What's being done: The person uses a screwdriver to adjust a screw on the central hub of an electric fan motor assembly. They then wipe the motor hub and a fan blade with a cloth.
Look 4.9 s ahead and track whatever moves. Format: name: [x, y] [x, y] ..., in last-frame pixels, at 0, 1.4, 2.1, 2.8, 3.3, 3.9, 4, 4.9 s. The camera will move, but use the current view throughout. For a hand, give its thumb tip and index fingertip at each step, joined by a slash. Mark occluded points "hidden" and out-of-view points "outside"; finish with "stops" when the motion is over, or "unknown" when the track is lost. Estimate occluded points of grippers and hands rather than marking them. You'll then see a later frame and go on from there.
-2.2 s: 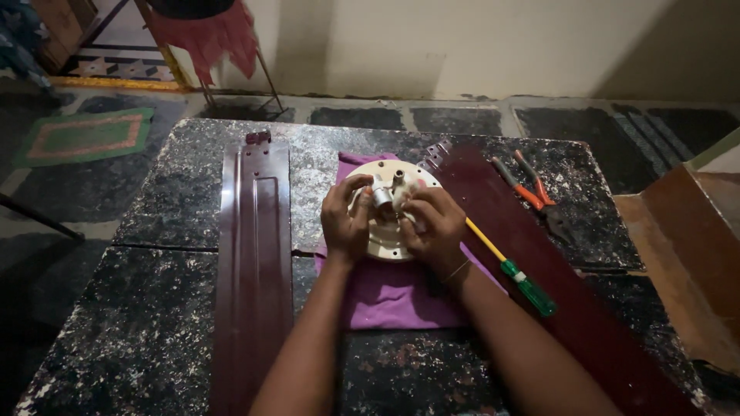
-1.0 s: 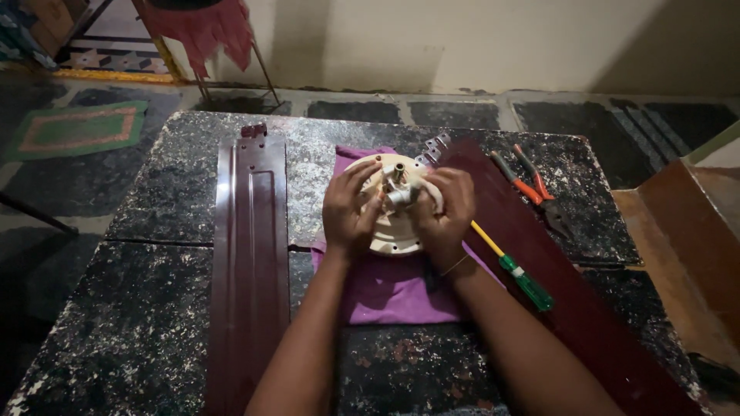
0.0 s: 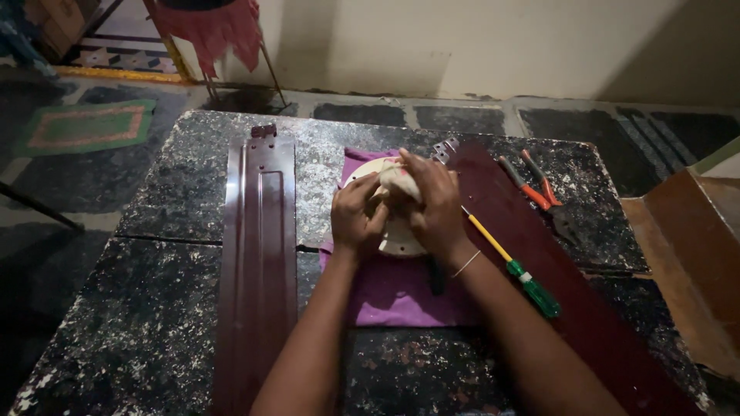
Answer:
small white and pink rag: [399, 183] [416, 167] [406, 190] [422, 197] [417, 195] [410, 181] [405, 175] [426, 208]
left hand: [384, 204]/[381, 176] [387, 205]/[389, 178] [370, 204]/[383, 180] [369, 201]/[383, 182] [372, 202]/[384, 183] [382, 205]/[388, 182] [381, 203]/[386, 183] [372, 204]/[376, 183]
right hand: [395, 197]/[403, 152] [421, 207]/[414, 177] [406, 210]/[398, 180] [413, 209]/[413, 192] [411, 210]/[408, 194] [399, 201]/[408, 182] [405, 209]/[403, 190] [407, 206]/[419, 196]

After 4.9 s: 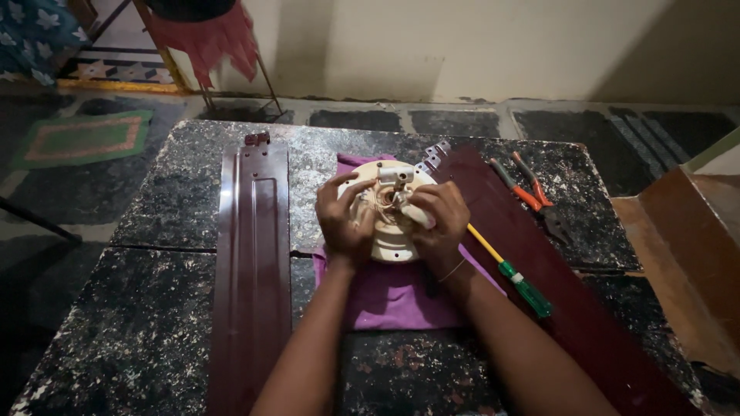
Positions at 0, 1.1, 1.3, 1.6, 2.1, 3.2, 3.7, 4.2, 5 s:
cream round fan motor: [388, 211] [388, 208] [386, 210] [387, 209] [391, 207] [386, 207] [390, 192] [390, 192] [385, 204]
small white and pink rag: [417, 213] [375, 237] [401, 228] [430, 200] [418, 210] [420, 201] [388, 223] [359, 204] [360, 191]
left hand: [365, 210]/[368, 189] [347, 196]/[353, 185] [348, 194]/[354, 186] [348, 193]/[353, 185] [359, 206]/[361, 208] [363, 207]/[370, 210] [395, 226]/[381, 196] [373, 203]/[356, 191] [361, 203]/[360, 190]
right hand: [399, 211]/[411, 200] [384, 244]/[374, 226] [403, 236]/[396, 219] [419, 200]/[421, 186] [416, 208]/[412, 199] [417, 202]/[411, 190] [389, 222]/[399, 204] [379, 235]/[386, 188] [412, 188]/[416, 174]

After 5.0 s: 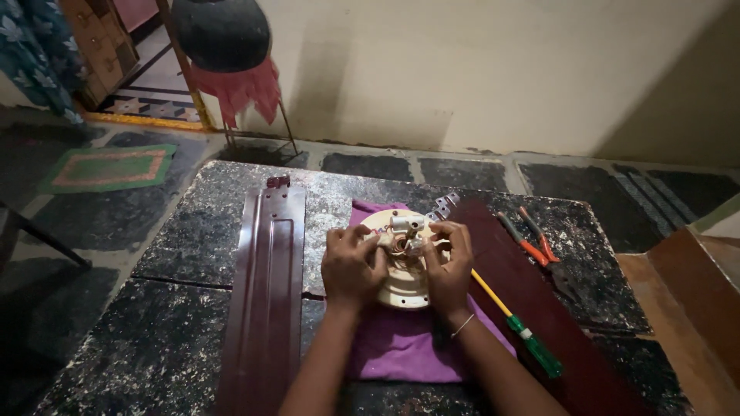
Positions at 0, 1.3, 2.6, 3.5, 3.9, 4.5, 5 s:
cream round fan motor: [401, 257] [412, 260] [418, 250] [399, 254] [412, 254] [431, 263] [470, 282]
small white and pink rag: [377, 240] [377, 240] [400, 256] [431, 235] [443, 252] [459, 296] [477, 344]
left hand: [378, 252]/[377, 240] [383, 258]/[384, 239] [385, 274]/[389, 249] [385, 275]/[378, 245] [377, 267]/[370, 247] [368, 264]/[363, 249] [341, 263]/[333, 239]
right hand: [427, 242]/[431, 229] [443, 235]/[448, 223] [397, 283]/[408, 249] [425, 240]/[426, 222] [437, 252]/[443, 247] [453, 291]/[457, 284] [469, 336]/[472, 332]

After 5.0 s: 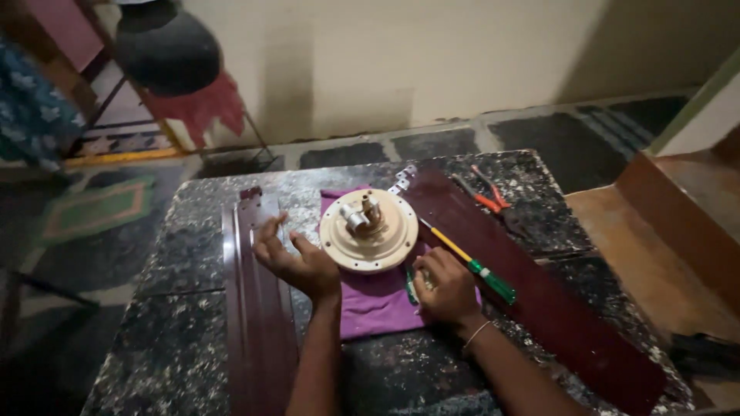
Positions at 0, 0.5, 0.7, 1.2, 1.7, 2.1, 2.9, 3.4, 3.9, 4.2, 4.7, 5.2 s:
small white and pink rag: [425, 278] [410, 291] [411, 298] [412, 302] [415, 300] [428, 287] [498, 252] [506, 227] [374, 243] [417, 226] [404, 229] [454, 207]
maroon fan blade: [261, 314] [261, 314] [261, 314] [264, 320] [267, 321] [245, 282] [328, 254] [341, 262] [346, 263] [347, 267] [343, 266] [341, 270]
left hand: [295, 234]/[282, 216] [290, 261]/[234, 243] [289, 253]/[218, 236] [248, 303]/[204, 292] [241, 285]/[229, 287] [182, 266]/[175, 262] [284, 272]/[306, 263] [344, 289]/[343, 271] [356, 295]/[356, 275] [351, 284]/[366, 277] [348, 286]/[359, 281] [344, 282]/[357, 278]
right hand: [418, 273]/[419, 270] [409, 283]/[410, 275] [408, 288]/[409, 279] [410, 287]/[411, 279] [413, 283]/[413, 280] [422, 262]/[413, 268] [496, 228]/[493, 232] [505, 229]/[513, 201] [366, 272]/[356, 246] [417, 241]/[410, 218] [393, 251]/[391, 222] [448, 226]/[445, 203]

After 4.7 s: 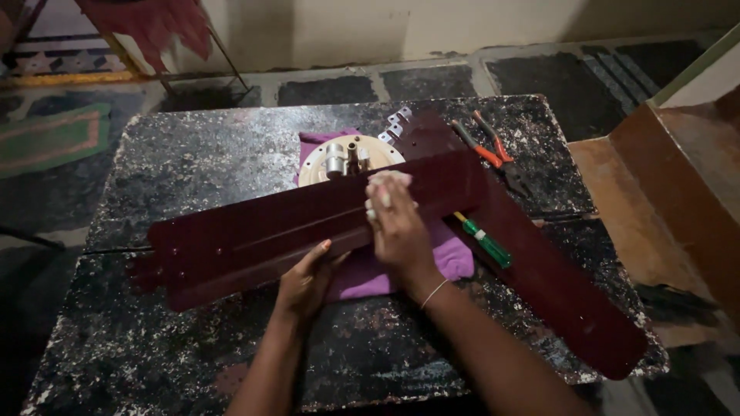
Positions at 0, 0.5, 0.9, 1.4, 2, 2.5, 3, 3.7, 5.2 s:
small white and pink rag: [386, 190] [443, 166] [400, 182] [372, 202] [459, 171] [428, 162] [467, 175] [415, 177] [371, 200]
maroon fan blade: [318, 228] [316, 232] [316, 229] [314, 233] [310, 231] [304, 226] [300, 228] [310, 225] [348, 226]
left hand: [324, 249]/[336, 243] [319, 244]/[334, 241] [333, 257]/[341, 243] [321, 248]/[333, 237] [323, 252]/[334, 239] [325, 253]/[336, 242] [318, 248]/[329, 241] [323, 245]/[336, 237] [335, 264]/[350, 233]
right hand: [373, 214]/[371, 181] [436, 187]/[433, 160] [392, 207]/[385, 180] [375, 226]/[361, 199] [451, 182]/[461, 155] [420, 180]/[422, 156] [454, 185]/[467, 168] [404, 203]/[411, 167] [386, 223]/[359, 211]

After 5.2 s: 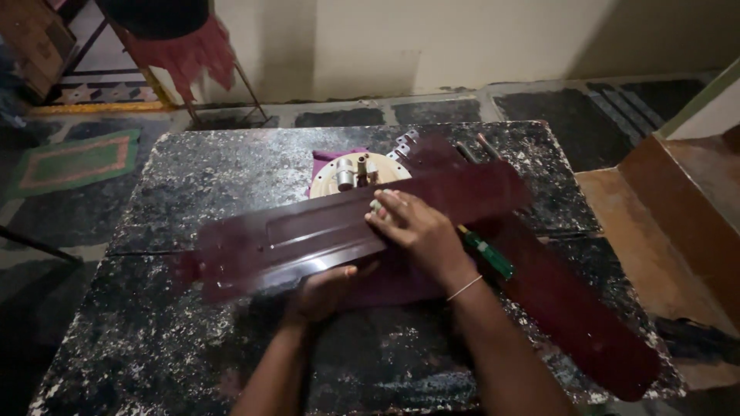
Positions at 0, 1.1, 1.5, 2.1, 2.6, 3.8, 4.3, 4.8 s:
small white and pink rag: [382, 206] [460, 185] [459, 189] [438, 178] [343, 205] [329, 206] [306, 254] [312, 234]
maroon fan blade: [358, 230] [428, 203] [428, 208] [425, 210] [423, 214] [425, 215] stops
left hand: [345, 266]/[360, 237] [295, 221]/[298, 188] [305, 230]/[309, 228] [300, 239]/[314, 211] [273, 224]/[323, 209] [278, 223]/[334, 205] [270, 220]/[331, 206] [284, 222]/[327, 212]
right hand: [395, 228]/[370, 215] [463, 220]/[440, 177] [470, 220]/[440, 181] [431, 187]/[453, 155] [346, 231]/[342, 196] [331, 233]/[321, 203] [310, 276]/[300, 260] [310, 263]/[308, 228]

